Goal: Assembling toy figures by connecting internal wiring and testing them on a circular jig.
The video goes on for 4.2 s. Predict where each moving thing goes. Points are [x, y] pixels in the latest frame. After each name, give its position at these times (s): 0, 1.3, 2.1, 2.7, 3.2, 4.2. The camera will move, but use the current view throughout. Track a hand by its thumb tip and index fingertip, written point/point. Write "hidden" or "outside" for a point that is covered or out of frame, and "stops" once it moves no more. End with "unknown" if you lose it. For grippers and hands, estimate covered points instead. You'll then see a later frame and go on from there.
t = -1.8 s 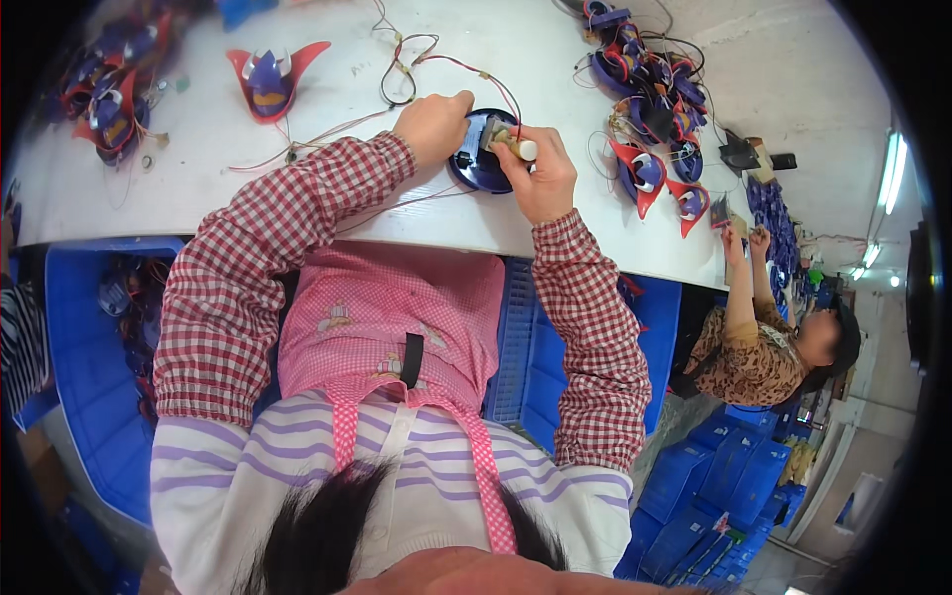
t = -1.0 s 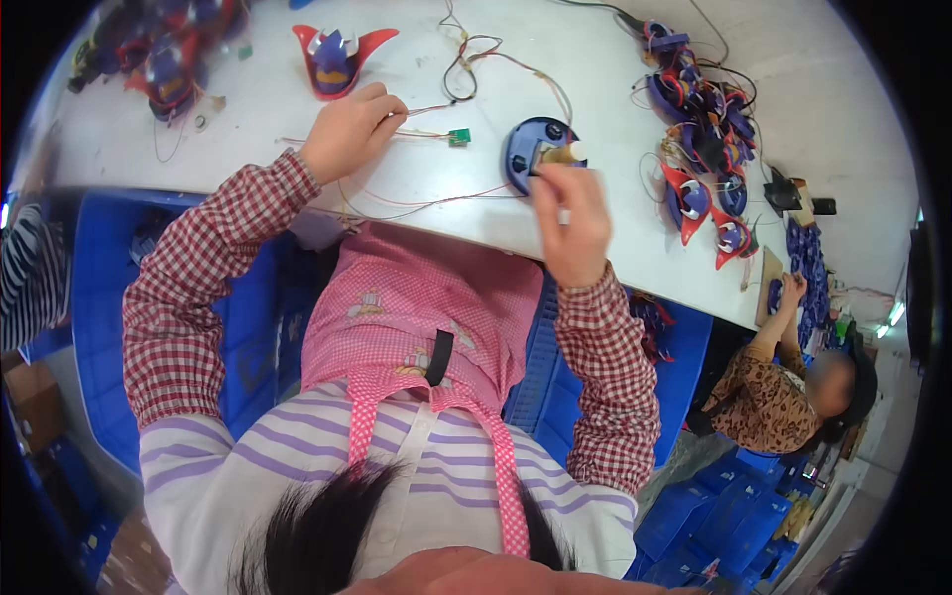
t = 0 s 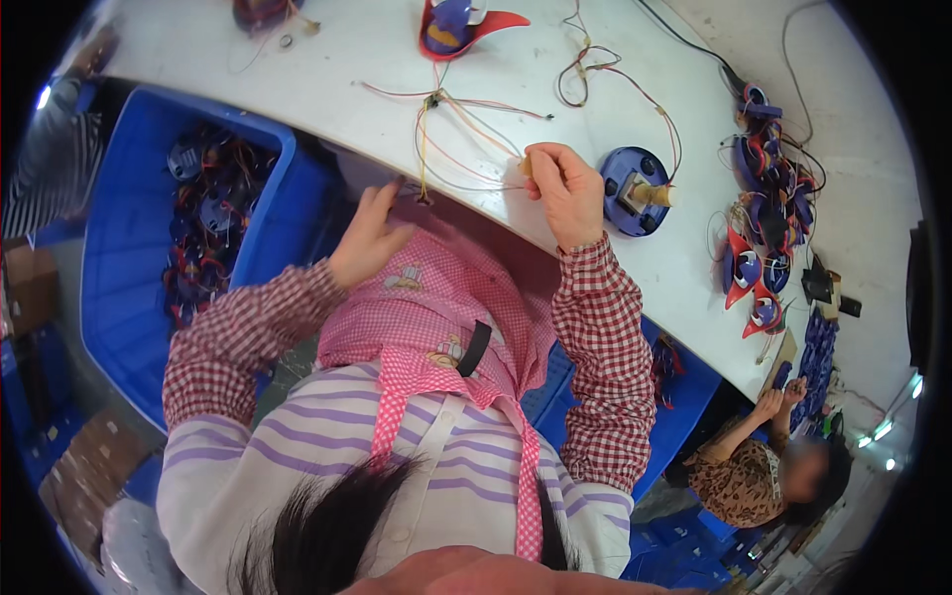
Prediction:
wire harness with small circuit boards: [436, 101] [454, 104] [461, 104] [456, 98] [459, 99] [451, 88]
left hand: [403, 227]/[400, 196] [396, 238]/[403, 234] [392, 227]/[401, 226] [404, 223]/[414, 215] [413, 210]/[422, 201] [486, 162]/[478, 176]
right hand: [530, 164]/[522, 159] [453, 108]/[447, 98] [501, 114]/[491, 82] [544, 188]/[547, 173] [553, 155]/[556, 150] [506, 179]/[508, 168]

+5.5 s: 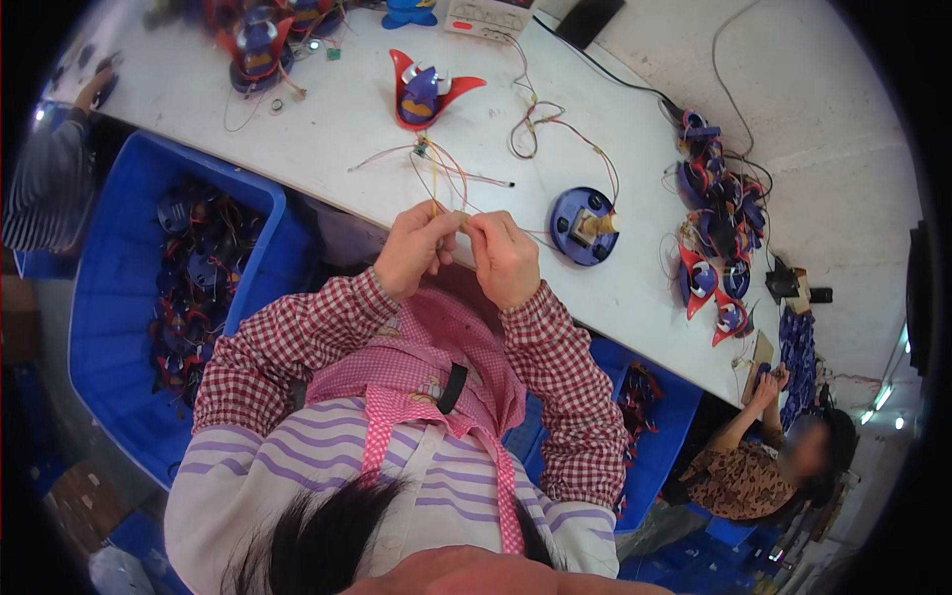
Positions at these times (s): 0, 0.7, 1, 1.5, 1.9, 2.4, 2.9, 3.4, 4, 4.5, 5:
wired test plug with white-capped handle: [593, 226] [605, 218] [598, 237] [640, 231] stops
purple toy figure with red cape: [422, 95] [422, 95] [422, 95] [422, 95] [416, 92] [562, 161] [604, 203] [115, 197] hidden hidden hidden
round purple toy base: [583, 226] [580, 222] [598, 212] [584, 218] [584, 218] [572, 218] hidden hidden hidden hidden hidden
wire harness with small circuit boards: [422, 149] [419, 164] [419, 164] [419, 164] [406, 173] [583, 236] [563, 277] [173, 250] hidden hidden hidden
left hand: [453, 214]/[452, 226] [561, 258]/[573, 182] [577, 255]/[590, 188] [419, 128]/[384, 70] [425, 119]/[405, 84] [559, 181]/[559, 144] [595, 236]/[574, 186] [131, 221]/[114, 177] [133, 333]/[132, 332] [248, 224]/[243, 206] [686, 306]/[710, 255]
right hand: [477, 231]/[474, 223] [588, 223]/[609, 205] [587, 227]/[597, 222] [651, 206]/[665, 204] [417, 180]/[412, 160] [589, 207]/[594, 202] [620, 216]/[633, 202] [437, 160]/[431, 140] [475, 226]/[479, 215] [706, 309]/[709, 302] [683, 296]/[683, 292]

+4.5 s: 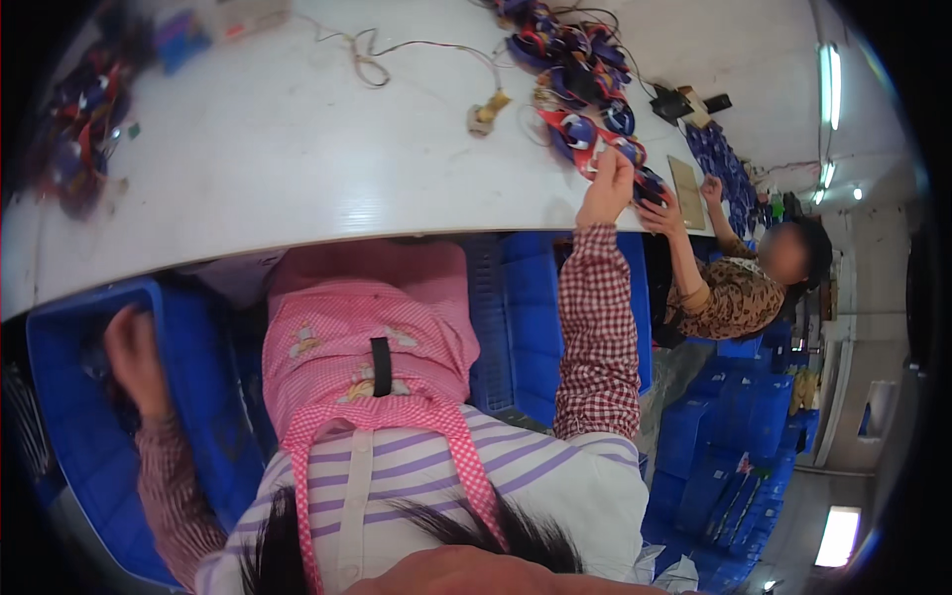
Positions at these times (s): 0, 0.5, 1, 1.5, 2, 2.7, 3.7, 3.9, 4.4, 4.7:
wired test plug with white-capped handle: [486, 113] [486, 113] [486, 113] [486, 113] [486, 113] hidden [432, 117] [393, 140] [378, 160] [379, 148]
purple toy figure with red cape: [576, 135] [572, 142] [585, 135] [633, 123] [292, 235] [202, 147] [196, 155] stops
round purple toy base: hidden hidden [589, 188] [638, 210] [536, 224] [396, 176] [375, 160] stops
wire harness with small circuit boards: hidden hidden hidden [633, 200] [313, 323] [185, 241] stops
left hand: [148, 329]/[135, 317] [576, 164]/[576, 107] [588, 161]/[583, 110] [626, 163]/[635, 87] [263, 281]/[344, 167] [178, 170]/[217, 146] [341, 158]/[337, 135] [343, 158]/[340, 132] [340, 160]/[340, 136] [339, 150]/[340, 121]
right hand: [597, 156]/[597, 149] [572, 158]/[570, 154] [608, 204]/[605, 199] [653, 234]/[650, 227] [573, 234]/[561, 219] [392, 136]/[373, 133] [440, 105]/[443, 101] [388, 142]/[402, 123] [372, 167]/[380, 147] [373, 154]/[383, 138]

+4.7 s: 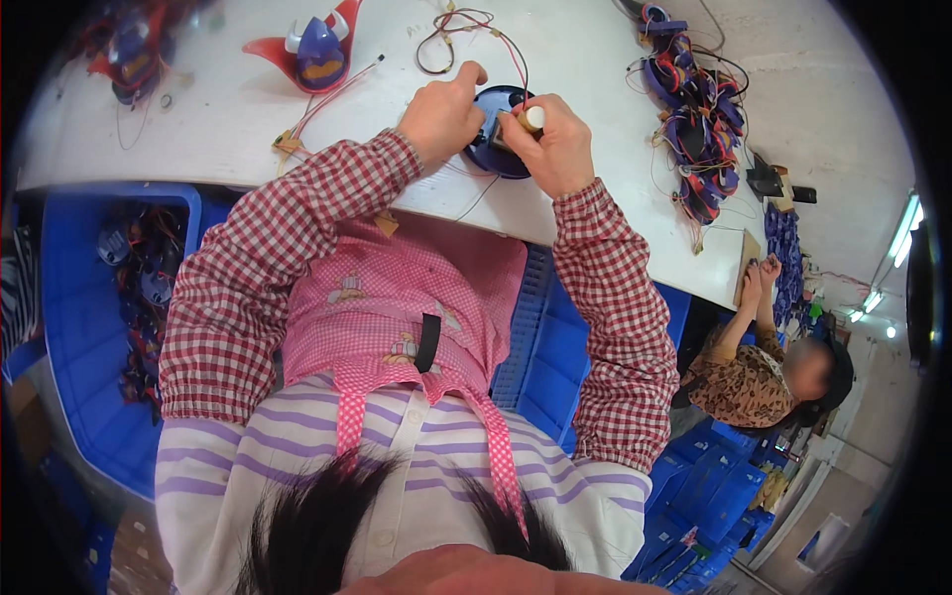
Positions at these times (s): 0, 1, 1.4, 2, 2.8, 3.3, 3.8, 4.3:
wire harness with small circuit boards: [287, 143] [309, 141] [311, 144] [292, 140] [296, 130] [298, 135] [288, 135] [305, 130]
left hand: [473, 105]/[482, 77] [372, 246]/[373, 242] [304, 132]/[299, 119] [281, 139]/[274, 137] [295, 113]/[298, 109] [297, 128]/[299, 117] [299, 210]/[283, 192] [320, 246]/[323, 228]
right hand: [508, 124]/[523, 113] [387, 230]/[380, 219] [380, 222]/[371, 221] unknown

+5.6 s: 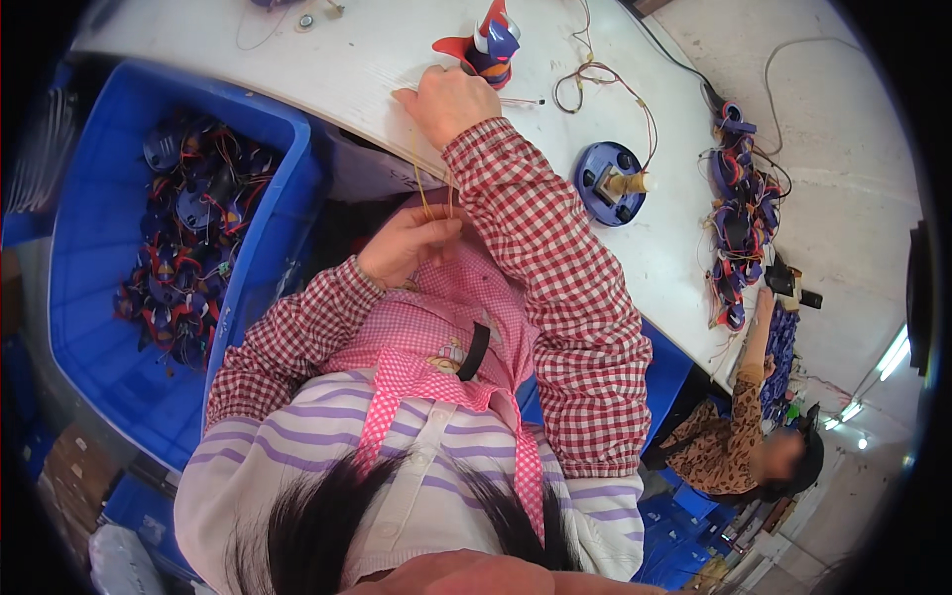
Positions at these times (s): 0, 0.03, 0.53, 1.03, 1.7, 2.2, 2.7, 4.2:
wire harness with small circuit boards: [431, 178] [431, 179] [430, 108] [427, 108] [424, 104] [422, 104] hidden [401, 121]
left hand: [453, 226]/[468, 219] [452, 225]/[467, 219] [441, 221]/[444, 224] [434, 215]/[433, 224] unknown
right hand: [427, 84]/[440, 88] [426, 82]/[441, 85] [466, 245]/[471, 230] [451, 242]/[452, 231] [438, 237]/[438, 228] unknown

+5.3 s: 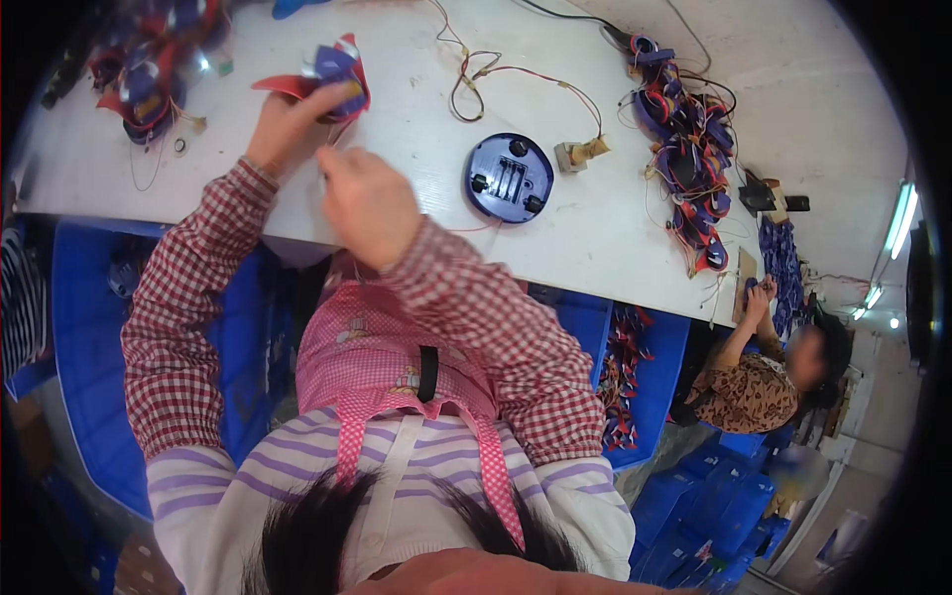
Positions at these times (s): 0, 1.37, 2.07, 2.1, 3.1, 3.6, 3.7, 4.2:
purple toy figure with red cape: [335, 82] [68, 383] hidden hidden hidden hidden hidden hidden
round purple toy base: [509, 178] [94, 335] hidden hidden hidden hidden hidden hidden
wire harness with small circuit boards: [327, 161] [137, 385] hidden hidden hidden hidden hidden hidden
purple toy figure with red cape: hidden hidden hidden hidden [688, 223] [685, 269] [692, 264] [709, 228]
round purple toy base: hidden hidden hidden hidden hidden [683, 227] [703, 231] [764, 249]
left hand: [348, 105]/[345, 92] [86, 382]/[67, 351] [114, 348]/[100, 362] [116, 333]/[102, 342] [677, 229]/[700, 213] [674, 268]/[698, 261] [678, 266]/[701, 255] [692, 244]/[725, 214]
right hand: [331, 183]/[330, 153] [303, 202]/[294, 165] [589, 209]/[597, 195] [614, 217]/[619, 206] [693, 210]/[691, 213] [706, 232]/[704, 225] [722, 241]/[720, 235] [776, 271]/[773, 263]

